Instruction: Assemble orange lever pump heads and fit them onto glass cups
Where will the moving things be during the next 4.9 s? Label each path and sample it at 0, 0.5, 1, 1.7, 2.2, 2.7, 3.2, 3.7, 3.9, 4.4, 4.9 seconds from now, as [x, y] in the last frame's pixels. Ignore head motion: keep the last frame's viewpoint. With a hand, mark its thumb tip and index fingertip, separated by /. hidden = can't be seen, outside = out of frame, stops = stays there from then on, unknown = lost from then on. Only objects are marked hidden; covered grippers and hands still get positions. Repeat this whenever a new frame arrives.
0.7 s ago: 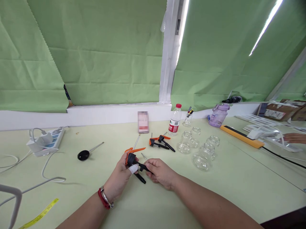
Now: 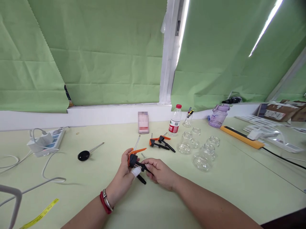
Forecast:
black pump head with orange lever: [133, 159] [135, 157] [136, 158] [140, 160] [140, 159] [141, 160] [141, 161] [141, 162] [141, 163] [140, 165] [140, 166]
left hand: [139, 164]/[133, 149] [147, 178]/[133, 147] [150, 184]/[135, 149] [145, 183]/[138, 152] [154, 196]/[140, 153] [150, 198]/[141, 152] [151, 200]/[144, 154] [153, 207]/[144, 156] [151, 206]/[145, 157] [150, 206]/[144, 157] [149, 199]/[145, 157]
right hand: [143, 163]/[141, 166] [146, 162]/[142, 168] [146, 164]/[142, 176] [145, 167]/[141, 178] [145, 167]/[142, 180] [145, 167]/[141, 180] [145, 167]/[141, 180] [145, 167]/[140, 182] [144, 168]/[140, 182] [143, 168]/[139, 180] [147, 163]/[136, 177]

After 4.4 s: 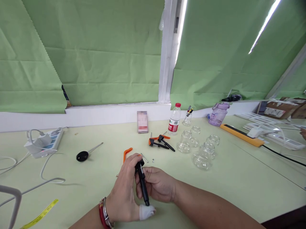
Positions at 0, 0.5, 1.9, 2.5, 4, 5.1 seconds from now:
black pump head with orange lever: [139, 165] [139, 166] [134, 183] [134, 184] [135, 188] [135, 189]
small metal pin: [153, 160] [153, 160] hidden [153, 161] [138, 180] hidden
left hand: [149, 207]/[143, 158] [148, 200]/[144, 157] [136, 173]/[142, 171] [135, 173]/[141, 174] [138, 181]/[139, 177] [138, 182]/[141, 179]
right hand: [142, 169]/[138, 181] [146, 164]/[135, 178] [148, 164]/[146, 165] [155, 161]/[151, 160] [138, 183]/[137, 181] [137, 186]/[134, 181]

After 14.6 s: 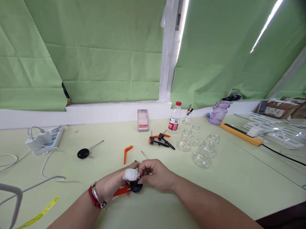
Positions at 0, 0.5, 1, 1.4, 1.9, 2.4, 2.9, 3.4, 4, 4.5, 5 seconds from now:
left hand: [138, 176]/[140, 176] [139, 176]/[137, 176] [139, 173]/[139, 176] [140, 171]/[140, 175] [140, 174]/[140, 174] [140, 174]/[138, 176] [141, 172]/[140, 175] [141, 172]/[142, 174] [142, 170]/[142, 174] [143, 173]/[143, 175] [144, 173]/[144, 174]
right hand: [137, 184]/[140, 178] [137, 184]/[139, 177] [137, 183]/[139, 177] [138, 182]/[140, 176] [138, 182]/[140, 177] [140, 180]/[138, 179] [139, 180]/[139, 176] [140, 180]/[140, 175] [142, 178]/[141, 174] [143, 181]/[142, 175] [141, 179]/[140, 175]

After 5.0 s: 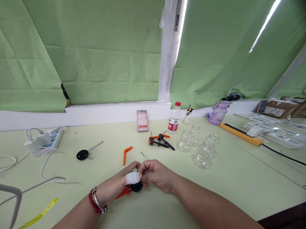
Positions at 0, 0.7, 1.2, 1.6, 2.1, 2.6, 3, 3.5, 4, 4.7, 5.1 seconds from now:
black pump head with orange lever: [136, 185] [134, 167] [135, 166] [134, 165] stops
left hand: [143, 175]/[143, 176] [146, 189]/[139, 153] [147, 190]/[141, 153] [145, 186]/[139, 151] [146, 183]/[136, 152] stops
right hand: [140, 181]/[140, 176] [140, 174]/[141, 166] [140, 175]/[140, 167] [141, 173]/[141, 170] [141, 172]/[139, 170] [141, 171]/[140, 170] [141, 171]/[140, 170] [141, 171]/[140, 171] [140, 173]/[139, 172] stops

